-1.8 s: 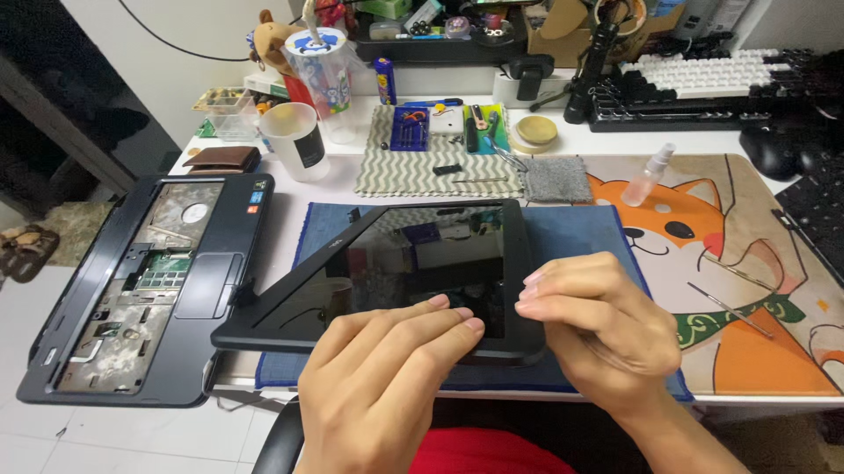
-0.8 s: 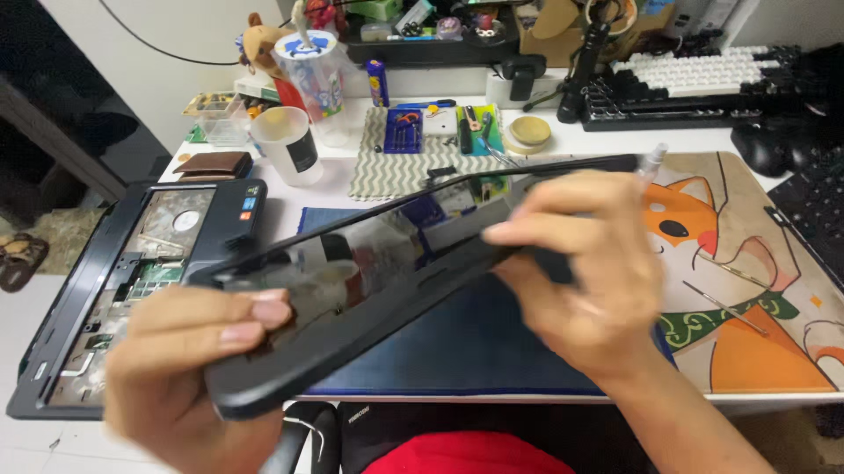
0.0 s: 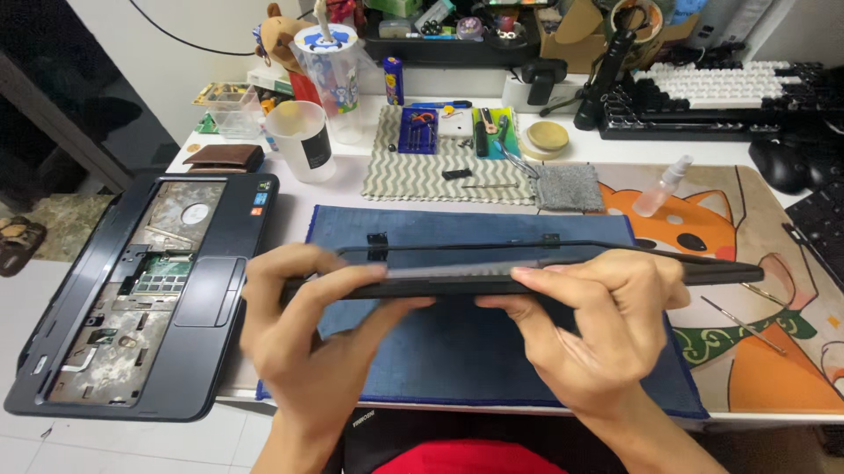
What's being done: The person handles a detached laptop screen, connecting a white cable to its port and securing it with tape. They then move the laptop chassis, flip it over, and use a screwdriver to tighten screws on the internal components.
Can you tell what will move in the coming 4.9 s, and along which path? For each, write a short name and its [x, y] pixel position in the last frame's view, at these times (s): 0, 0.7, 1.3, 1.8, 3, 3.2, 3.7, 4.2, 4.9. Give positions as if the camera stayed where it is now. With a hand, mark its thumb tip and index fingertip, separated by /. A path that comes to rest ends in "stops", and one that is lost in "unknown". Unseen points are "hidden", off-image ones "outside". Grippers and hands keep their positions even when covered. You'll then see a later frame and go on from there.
black Dell laptop screen: [481, 273] [482, 286] [483, 297] [478, 292] [473, 282] [470, 294] [385, 181] [472, 209] [488, 261]
long white and black cable: hidden hidden hidden hidden hidden hidden [487, 267] [556, 329] [634, 398]
short grey cable with white connector: hidden hidden hidden hidden hidden hidden hidden [405, 409] [391, 394]
left hand: [418, 291]/[376, 273] [401, 289]/[381, 282] [547, 315]/[523, 304] [583, 336]/[560, 307] [421, 313]/[372, 325] [402, 327]/[341, 316] [322, 203]/[296, 173] [430, 265]/[414, 262] [345, 401]/[299, 359]
right hand: [495, 295]/[525, 277] [604, 293]/[630, 279] [652, 340]/[687, 302] [637, 333]/[657, 317] [641, 282]/[680, 267] [646, 315]/[698, 259] [617, 250]/[526, 300] [591, 262]/[552, 261] [509, 328]/[487, 326]

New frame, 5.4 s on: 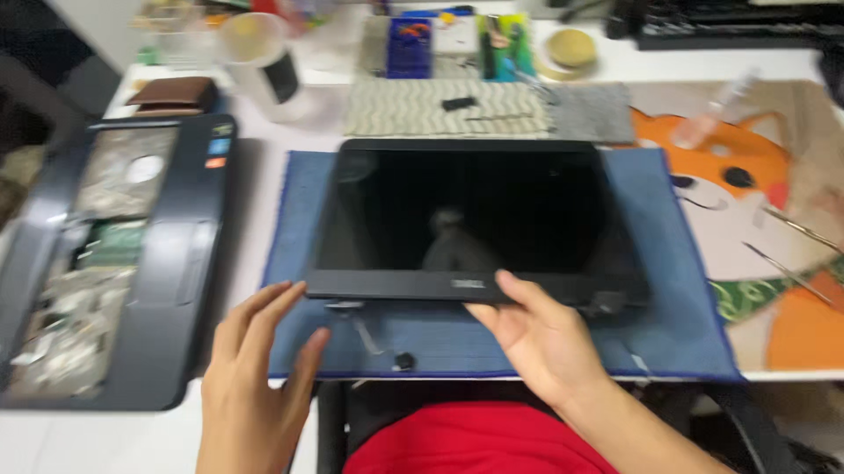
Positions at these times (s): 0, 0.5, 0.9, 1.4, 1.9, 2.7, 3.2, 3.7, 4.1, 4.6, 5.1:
black Dell laptop screen: [475, 217] [467, 215] [468, 217] [473, 216] [474, 209] [521, 203] [498, 187] [479, 204] [473, 209] [453, 226] [474, 256]
long white and black cable: [638, 362] [636, 379] [635, 391] [621, 407] [603, 393] [637, 394] [711, 395] [558, 342] [579, 352] hidden hidden
short grey cable with white connector: [378, 349] [394, 357] [394, 357] [394, 357] [379, 349] [409, 181] [403, 68] [346, 115] [365, 134] [375, 204] [385, 259]
left hand: [317, 340]/[299, 293] [391, 318]/[363, 261] [348, 335]/[270, 282] [307, 342]/[298, 314] [319, 334]/[276, 304] [316, 175]/[282, 158] [339, 142]/[297, 77] [322, 163]/[263, 76] [328, 173]/[268, 76] [320, 259]/[298, 164] [324, 322]/[337, 284]
right hand: [502, 282]/[480, 275] [582, 349]/[543, 344] [657, 325]/[634, 295] [599, 328]/[594, 292] [615, 293]/[611, 273] [807, 112]/[733, 129] [598, 71]/[569, 27] [311, 120]/[309, 111] [335, 130]/[344, 136] [342, 202]/[347, 190] [341, 260]/[325, 238]

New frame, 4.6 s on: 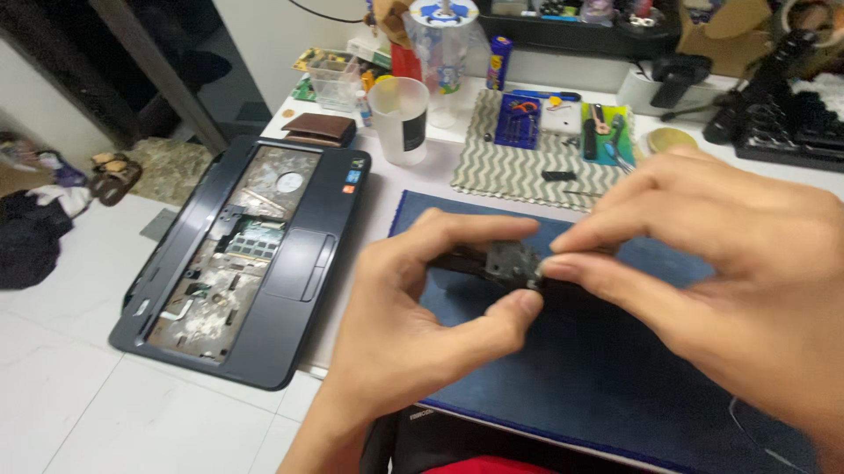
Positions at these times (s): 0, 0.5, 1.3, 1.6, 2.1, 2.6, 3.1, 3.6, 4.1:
black Dell laptop screen: [607, 300] [632, 331] [621, 344] [656, 342] [648, 335] [659, 283] [625, 233] [618, 235] [613, 249]
short grey cable with white connector: [543, 267] [545, 313] [554, 291] [575, 269] [529, 256] [548, 171] [587, 124] [569, 125] [551, 141]
left hand: [530, 304]/[532, 232] [535, 353]/[545, 327] [546, 368]/[551, 336] [548, 356]/[552, 322] [510, 338]/[519, 300] [522, 261]/[580, 246] outside outside outside
right hand: [554, 265]/[563, 258] [548, 309]/[548, 291] [569, 287]/[558, 289] [702, 248]/[663, 222] outside outside outside outside outside

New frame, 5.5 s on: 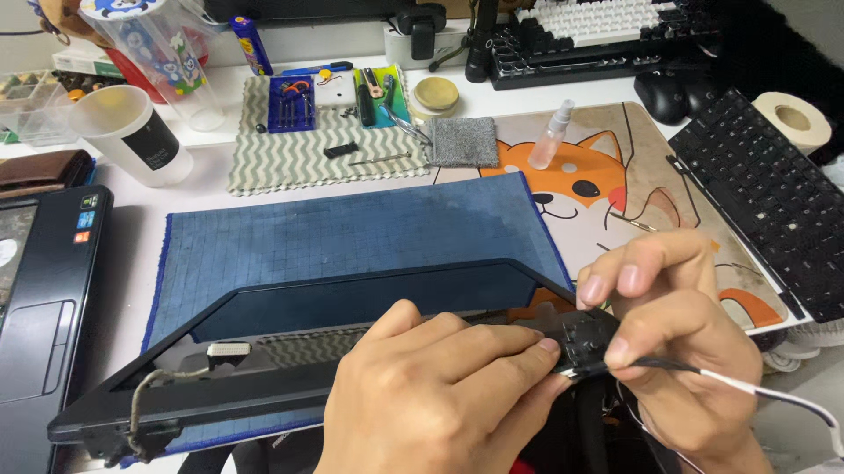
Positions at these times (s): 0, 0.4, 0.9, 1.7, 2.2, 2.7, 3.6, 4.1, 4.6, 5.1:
black Dell laptop screen: [343, 336] [341, 328] [340, 335] [332, 324] [342, 322] [345, 318] [353, 315] [351, 317] [349, 318] [359, 328]
long white and black cable: [791, 398] [794, 346] [722, 347] [478, 423] [451, 401] [405, 374] [639, 375] [409, 357] [406, 384] [421, 394]
short grey cable with white connector: [161, 375] [156, 363] [182, 403] [145, 365] [156, 360] [148, 346] [151, 334] [154, 336] [158, 340] [168, 360]
left hand: [571, 370]/[550, 356] [571, 361]/[547, 350] [520, 343]/[515, 342] [504, 376]/[482, 385] [524, 376]/[495, 383] [506, 369]/[500, 356] [504, 375]/[512, 354] [530, 362]/[558, 373] [527, 381]/[548, 367] [537, 374]/[522, 396]
right hand: [621, 359]/[616, 363] [622, 341]/[609, 340] [564, 334]/[568, 346] [493, 381]/[509, 398] [520, 359]/[536, 376] [526, 355]/[555, 363] [559, 344]/[559, 364] [555, 342]/[579, 351] [528, 360]/[546, 369] [507, 387]/[532, 398]

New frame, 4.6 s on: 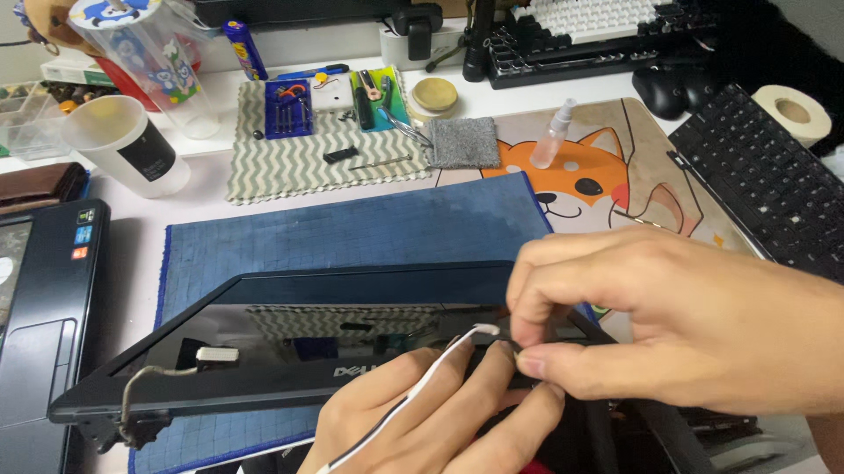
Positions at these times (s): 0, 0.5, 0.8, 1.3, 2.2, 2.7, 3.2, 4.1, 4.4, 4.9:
black Dell laptop screen: [350, 336] [360, 345] [364, 345] [374, 338] [384, 361] [374, 368] [378, 364] [382, 355] [388, 362] [372, 350]
long white and black cable: [409, 398] [425, 409] [433, 427] [435, 435] [367, 343] [397, 325] [425, 462] [466, 459] [471, 453] [411, 401]
short grey cable with white connector: [152, 370] [163, 389] [174, 405] [193, 423] [202, 449] [199, 458] [197, 456] [206, 458] outside [200, 462]
left hand: [534, 396]/[554, 381] [543, 386]/[528, 409] [552, 398]/[517, 400] [544, 404]/[519, 403] [535, 436]/[543, 436] [537, 431]/[549, 443] [528, 448]/[551, 431] [539, 448]/[555, 448] [542, 442]/[558, 447] [534, 451]/[549, 443]
right hand: [533, 369]/[550, 378] [512, 399]/[538, 408] [519, 407]/[532, 427] [513, 411]/[541, 442] [553, 403]/[585, 415] [578, 411]/[609, 426] [568, 408]/[580, 406] [574, 408]/[579, 434] [566, 418]/[581, 432] [546, 402]/[554, 421]

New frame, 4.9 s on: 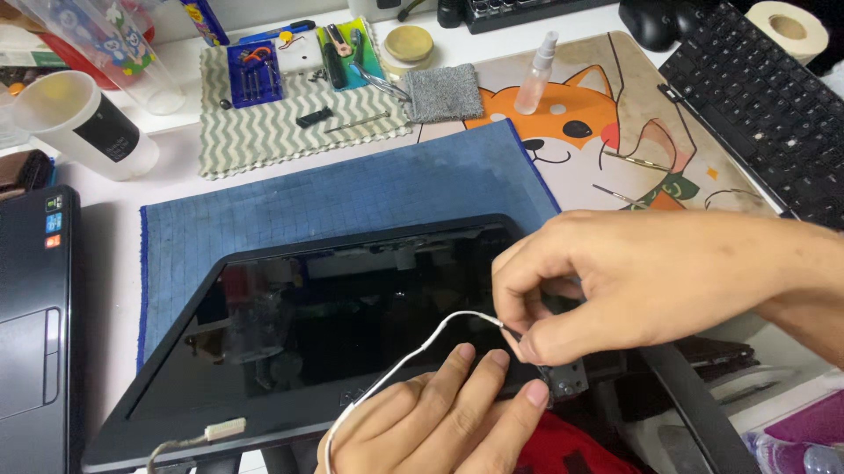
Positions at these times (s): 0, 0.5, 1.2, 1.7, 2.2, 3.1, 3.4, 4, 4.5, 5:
black Dell laptop screen: [350, 319] [356, 320] [372, 335] [381, 338] [396, 322] [397, 322] [407, 316] stops
long white and black cable: [396, 366] [378, 252] [631, 288] [597, 296] [457, 445] [460, 451] [472, 463] [480, 470] [485, 472] [480, 460]
short grey cable with white connector: [171, 445] [176, 446] outside outside outside outside [367, 472] stops
left hand: [523, 404]/[536, 395] [517, 408]/[531, 393] [519, 416]/[520, 407] [526, 402]/[516, 400] [536, 400]/[523, 381] [522, 373]/[520, 370] [523, 373]/[526, 379] [521, 370]/[525, 381] [533, 378]/[532, 383] [540, 374]/[544, 362]
right hand: [534, 355]/[543, 373] [552, 347]/[552, 344] [679, 271]/[684, 257] [642, 322]/[598, 322] [544, 411]/[546, 369] [534, 379]/[526, 370] [534, 376]/[535, 376] [535, 388]/[529, 372] [530, 405]/[565, 372] outside/[547, 449]

